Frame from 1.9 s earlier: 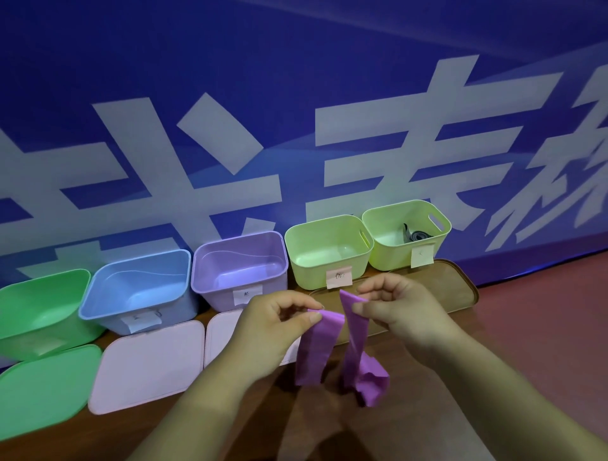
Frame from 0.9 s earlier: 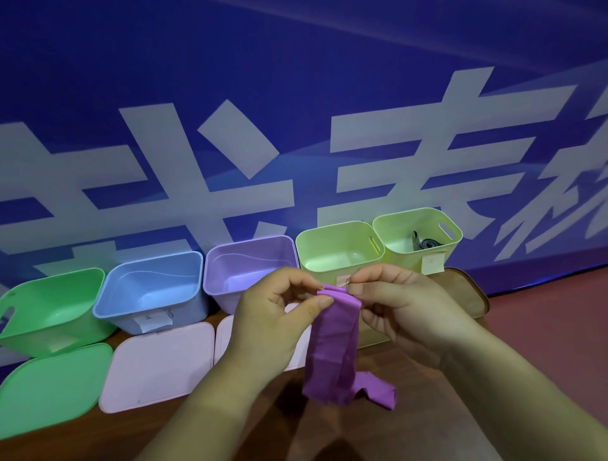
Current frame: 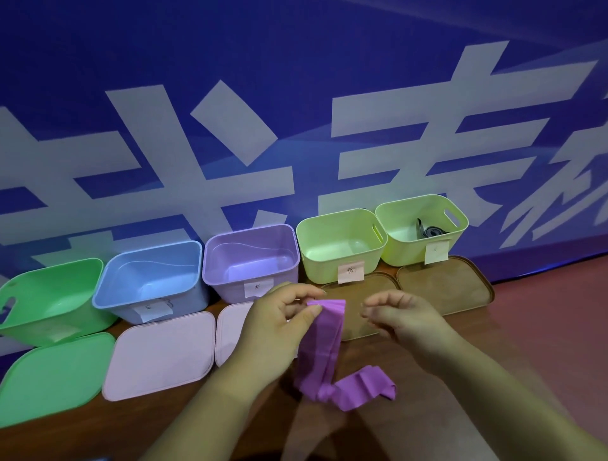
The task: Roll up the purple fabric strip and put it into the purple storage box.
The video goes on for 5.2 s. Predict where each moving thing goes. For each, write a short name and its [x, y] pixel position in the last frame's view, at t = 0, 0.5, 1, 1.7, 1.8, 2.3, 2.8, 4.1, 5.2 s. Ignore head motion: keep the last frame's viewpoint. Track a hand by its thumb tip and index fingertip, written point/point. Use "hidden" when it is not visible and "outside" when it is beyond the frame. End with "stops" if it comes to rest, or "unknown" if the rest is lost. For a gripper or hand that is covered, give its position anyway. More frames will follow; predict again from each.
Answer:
purple fabric strip: [323, 359] [322, 367] [327, 368] [322, 341] [317, 340] [282, 338] [226, 335] [380, 308] [419, 249]
left hand: [317, 307]/[326, 293] [309, 318]/[315, 308] [313, 317]/[319, 307] [297, 288]/[305, 280] [292, 283]/[300, 275] [249, 274]/[255, 267] [207, 267]/[215, 264] [364, 239]/[360, 205] [397, 214]/[394, 186]
right hand: [365, 315]/[364, 308] [390, 403]/[387, 384] [400, 390]/[398, 371] [412, 292]/[393, 278] [409, 280]/[388, 256] [393, 242]/[396, 231] [391, 210]/[387, 203] [388, 213]/[396, 191] [434, 167]/[450, 154]

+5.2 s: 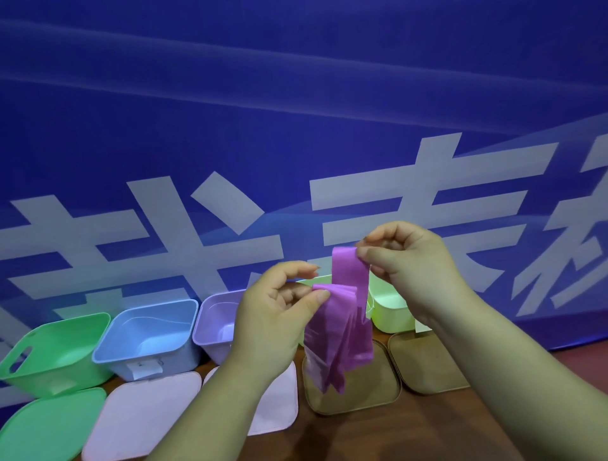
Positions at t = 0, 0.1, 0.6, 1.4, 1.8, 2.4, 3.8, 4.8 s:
purple fabric strip: [340, 325] [337, 326] [321, 339] [309, 337] [318, 331] [305, 340] [300, 360] [305, 345]
left hand: [324, 292]/[317, 268] [322, 294]/[318, 271] [317, 287]/[312, 275] [303, 276]/[299, 265] [307, 284]/[299, 253] [300, 291]/[301, 267] [294, 295]/[298, 284] [307, 307]/[302, 264]
right hand: [357, 252]/[365, 242] [357, 250]/[366, 240] [330, 277]/[338, 259] [318, 274]/[318, 263] [326, 260]/[324, 250] [318, 298]/[314, 270] [316, 279]/[310, 290] [323, 290]/[323, 259]

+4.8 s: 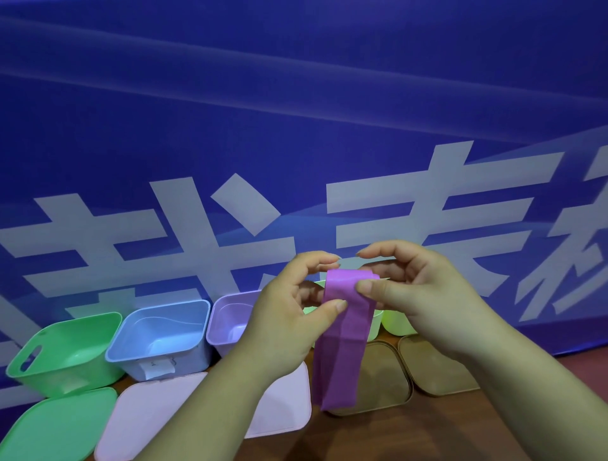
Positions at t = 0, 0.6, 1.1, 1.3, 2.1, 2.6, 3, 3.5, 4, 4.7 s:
purple fabric strip: [344, 337] [347, 352] [347, 332] [345, 339] [352, 339] [348, 330] [350, 318] stops
left hand: [342, 302]/[340, 260] [345, 299]/[348, 275] [348, 313]/[343, 257] [348, 304]/[342, 246] [357, 297]/[351, 268] [346, 300]/[336, 241] [345, 302]/[340, 255] [344, 294]/[340, 263] [352, 307]/[337, 240] [351, 305]/[348, 268]
right hand: [361, 285]/[360, 256] [359, 282]/[356, 266] [362, 295]/[355, 272] [366, 290]/[359, 265] [370, 295]/[360, 266] [372, 288]/[365, 258] [367, 283]/[358, 263] [362, 297]/[353, 268] [370, 282]/[364, 256] [373, 280]/[362, 263]

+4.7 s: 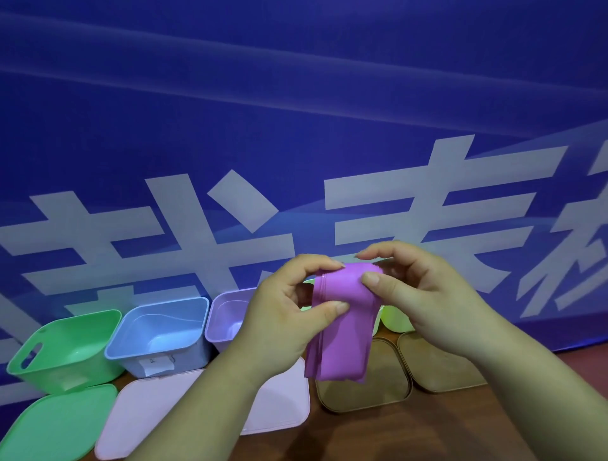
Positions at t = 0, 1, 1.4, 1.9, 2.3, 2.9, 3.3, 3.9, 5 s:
purple fabric strip: [345, 321] [343, 304] [347, 317] [347, 313] [347, 298] [343, 302] [337, 297] [327, 304] [226, 315]
left hand: [346, 304]/[342, 267] [346, 309]/[329, 237] [350, 311]/[341, 261] [352, 311]/[337, 249] [342, 311]/[329, 243] [338, 309]/[336, 263] [333, 296]/[328, 258] [321, 304]/[317, 272] [224, 335]/[231, 294]
right hand: [368, 279]/[357, 262] [368, 291]/[352, 262] [364, 281]/[352, 264] [364, 305]/[352, 275] [365, 292]/[359, 261] [361, 278]/[349, 261] [353, 302]/[344, 264] [345, 290]/[333, 264] [248, 304]/[246, 292]

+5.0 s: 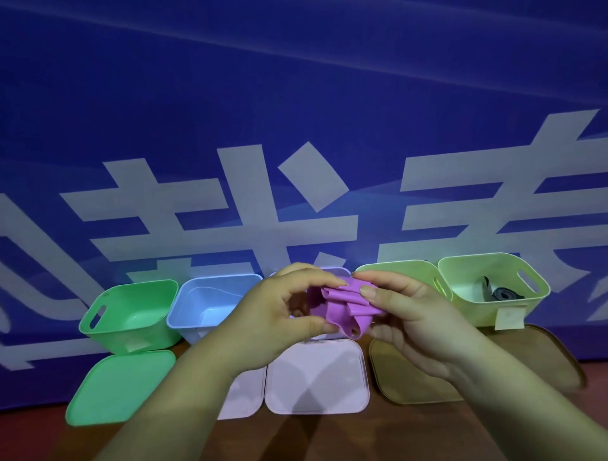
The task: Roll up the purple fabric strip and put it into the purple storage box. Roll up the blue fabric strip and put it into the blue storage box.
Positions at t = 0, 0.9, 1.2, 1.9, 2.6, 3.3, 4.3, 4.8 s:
purple fabric strip: [346, 306] [327, 303] [338, 315] [341, 312] [337, 308] stops
left hand: [338, 327]/[348, 283] [323, 302]/[332, 291] [331, 316]/[344, 310] [336, 311]/[340, 303] [311, 303]/[309, 287] outside/[195, 414] outside outside
right hand: [366, 295]/[352, 280] [350, 311]/[351, 293] [350, 310]/[349, 299] [348, 309]/[349, 298] [349, 309]/[352, 291] [282, 411]/[283, 370] outside outside

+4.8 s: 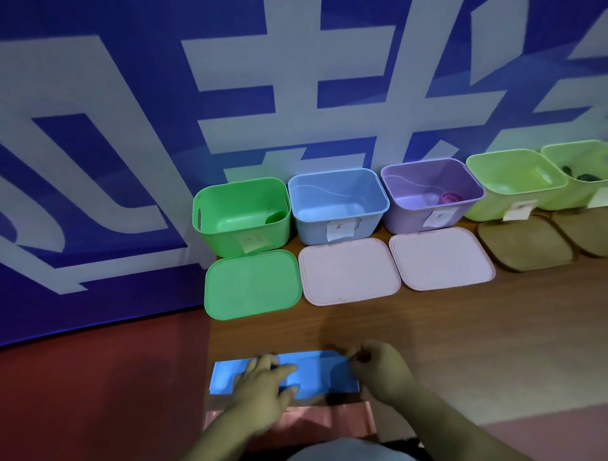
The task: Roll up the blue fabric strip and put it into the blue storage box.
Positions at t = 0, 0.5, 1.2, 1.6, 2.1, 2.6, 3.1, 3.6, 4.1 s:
blue fabric strip: [304, 373] [312, 358] [314, 376] [298, 378] [294, 379] [348, 363] [598, 325] outside outside
left hand: [299, 385]/[296, 362] [319, 357]/[316, 327] [309, 332]/[308, 343] [270, 340]/[270, 351] [269, 340]/[267, 352] [306, 291]/[306, 298] [445, 262]/[472, 265] [521, 231]/[547, 224] [492, 215]/[514, 205]
right hand: [360, 369]/[354, 370] [341, 330]/[335, 321] [338, 330]/[336, 326] [355, 372]/[351, 363] [350, 363]/[342, 358] [400, 303]/[386, 286] [486, 244]/[497, 224] [556, 214]/[568, 196] [533, 206]/[552, 188]

